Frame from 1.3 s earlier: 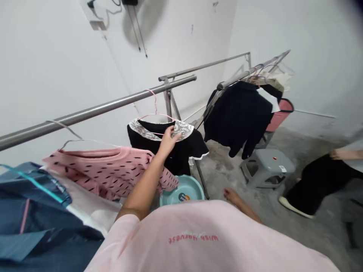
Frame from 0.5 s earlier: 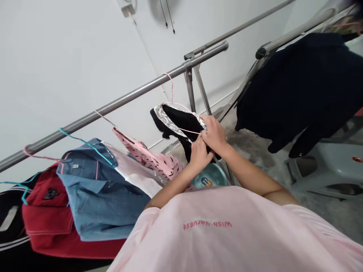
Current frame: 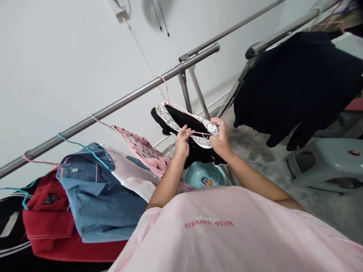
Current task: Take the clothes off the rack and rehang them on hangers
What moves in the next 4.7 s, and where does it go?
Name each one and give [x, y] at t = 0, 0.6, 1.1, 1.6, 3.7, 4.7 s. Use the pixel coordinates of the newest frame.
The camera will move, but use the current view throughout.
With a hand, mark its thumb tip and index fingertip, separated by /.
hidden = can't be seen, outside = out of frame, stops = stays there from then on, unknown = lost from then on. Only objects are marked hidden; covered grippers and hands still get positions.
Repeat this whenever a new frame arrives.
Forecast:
black top with white lace collar: [190, 134] [187, 137] [191, 139] [191, 140] [203, 171] [195, 180]
pink hanger: [181, 113] [182, 117] [184, 117] [178, 116] [166, 126] [166, 123]
left hand: [189, 131]/[187, 125] [192, 136]/[190, 132] [190, 134]/[189, 135] [188, 134]/[189, 135] [178, 150]/[170, 141] [86, 210]/[98, 202]
right hand: [213, 137]/[211, 123] [212, 137]/[211, 132] [214, 135]/[213, 132] [208, 147]/[206, 145] [198, 167]/[198, 165] [196, 173]/[195, 175]

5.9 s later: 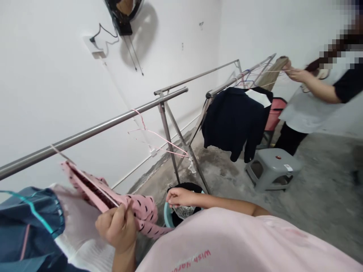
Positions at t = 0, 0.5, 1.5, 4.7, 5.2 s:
pink sweater with black dashes: [116, 206] [126, 197] [117, 206] [172, 224] [174, 225]
pale pinkish-white hanger: [82, 178] [94, 173] [104, 179] [96, 179] [96, 179]
left hand: [130, 203]/[130, 206] [138, 202]/[136, 203] [143, 208]/[147, 207] [130, 270]/[139, 264] outside
right hand: [168, 203]/[167, 201] [147, 212]/[145, 195] [132, 193]/[126, 198] unknown

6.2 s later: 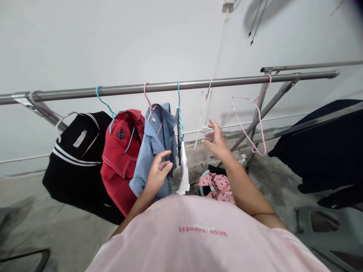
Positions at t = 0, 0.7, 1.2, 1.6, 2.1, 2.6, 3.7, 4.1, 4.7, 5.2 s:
white top with blue trim: [183, 162] [183, 162] [183, 162] [183, 162] [192, 167] [188, 171] [187, 172] [188, 176] [188, 178] [192, 182]
pale pinkish-white hanger: [204, 113] [202, 122] [231, 111] [255, 118] [254, 115] [259, 112] stops
turquoise hanger: [180, 117] [180, 117] [180, 117] [180, 117] [182, 120] [183, 122] [184, 134] stops
left hand: [171, 162]/[170, 153] [174, 164]/[175, 160] [173, 167]/[174, 165] [173, 160]/[172, 151] [190, 158]/[186, 142] [190, 162]/[189, 159] [186, 177]/[189, 176] [184, 175]/[184, 175] [187, 175]/[189, 164] [188, 169]/[192, 163]
right hand: [200, 140]/[208, 120] [195, 136]/[193, 130] [230, 127]/[232, 118] [253, 123]/[256, 112] [246, 138]/[250, 128] [194, 163]/[194, 142] [192, 168]/[189, 168] [187, 174]/[188, 176] [187, 178]/[192, 180] [195, 178]/[201, 184]

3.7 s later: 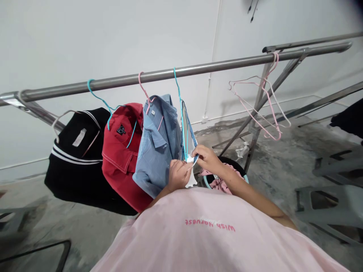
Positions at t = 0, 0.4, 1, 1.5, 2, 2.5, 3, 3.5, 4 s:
white top with blue trim: [191, 162] [192, 166] [193, 168] [198, 171] [201, 152] [245, 168] [222, 173] [212, 177] [212, 177]
blue denim shirt: [158, 145] [158, 145] [158, 145] [158, 145] [158, 145] [158, 145] [158, 145] [158, 145] [151, 152]
turquoise hanger: [184, 125] [184, 124] [185, 125] [185, 126] [175, 130] [175, 125] [179, 120] [181, 117] [181, 117]
left hand: [189, 167]/[193, 166] [187, 166]/[188, 165] [190, 166]/[192, 155] [191, 160]/[195, 153] [168, 173]/[168, 159] [177, 173]/[173, 156] [182, 169]/[180, 154] [180, 166]/[179, 153] [136, 172]/[130, 162]
right hand: [196, 158]/[192, 159] [191, 164]/[192, 166] [191, 168]/[196, 170] [199, 168]/[205, 173] [217, 151]/[217, 155] [243, 141]/[241, 139] [225, 162]/[225, 162] [207, 175]/[205, 173] [180, 177]/[175, 160]

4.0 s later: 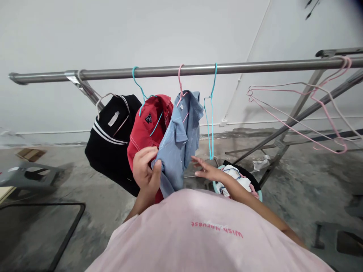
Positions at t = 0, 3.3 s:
blue denim shirt: [177, 144] [236, 173]
pink hanger: [182, 100] [251, 122]
left hand: [160, 160]/[156, 149] [229, 161]/[233, 167]
right hand: [195, 175]/[191, 157] [241, 183]/[245, 171]

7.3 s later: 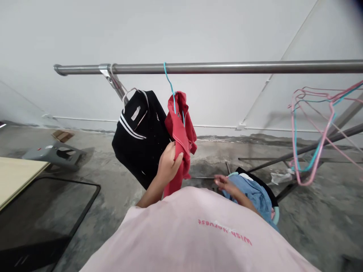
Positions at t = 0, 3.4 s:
red collared shirt: [180, 140] [250, 192]
turquoise hanger: [175, 102] [206, 128]
left hand: [181, 152]/[185, 147] [184, 162]/[186, 158]

